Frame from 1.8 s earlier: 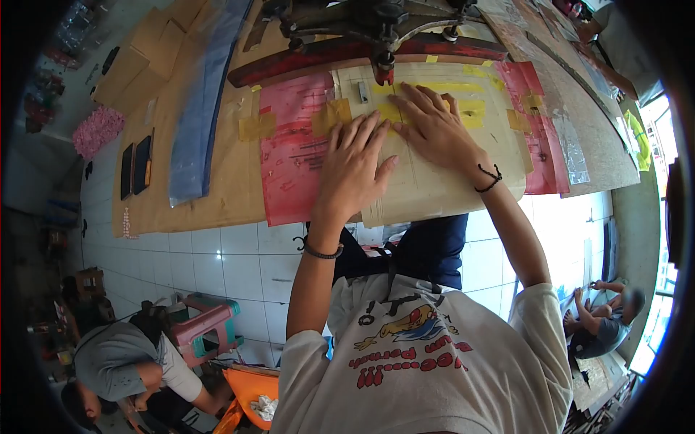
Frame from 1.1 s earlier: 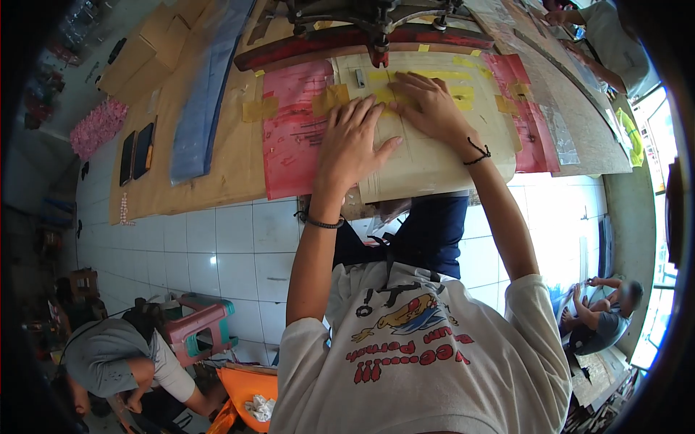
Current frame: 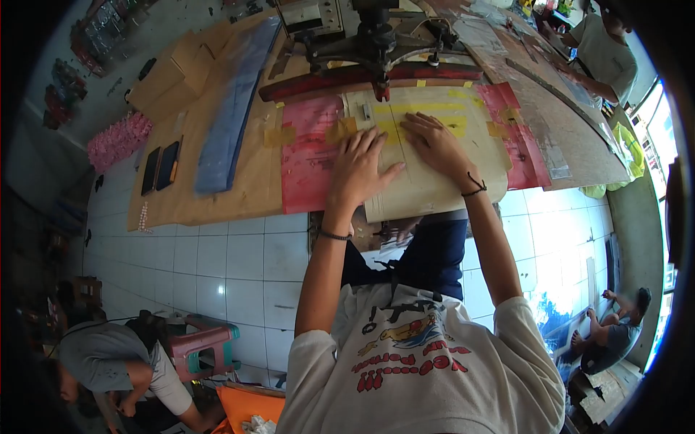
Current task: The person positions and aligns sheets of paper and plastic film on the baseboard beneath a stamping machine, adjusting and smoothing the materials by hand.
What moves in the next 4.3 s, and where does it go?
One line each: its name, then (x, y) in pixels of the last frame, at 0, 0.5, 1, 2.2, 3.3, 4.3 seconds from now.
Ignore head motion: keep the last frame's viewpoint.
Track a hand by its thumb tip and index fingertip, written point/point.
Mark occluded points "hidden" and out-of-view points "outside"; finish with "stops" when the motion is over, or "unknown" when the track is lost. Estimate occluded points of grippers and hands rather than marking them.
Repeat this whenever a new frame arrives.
left hand: (400, 166)/(382, 133) (401, 164)/(382, 133) (402, 163)/(382, 130) (379, 225)/(371, 208) (338, 386)/(314, 367) (327, 409)/(305, 375)
right hand: (411, 136)/(406, 123) (413, 135)/(408, 125) (413, 134)/(408, 124) (421, 161)/(418, 152) stops

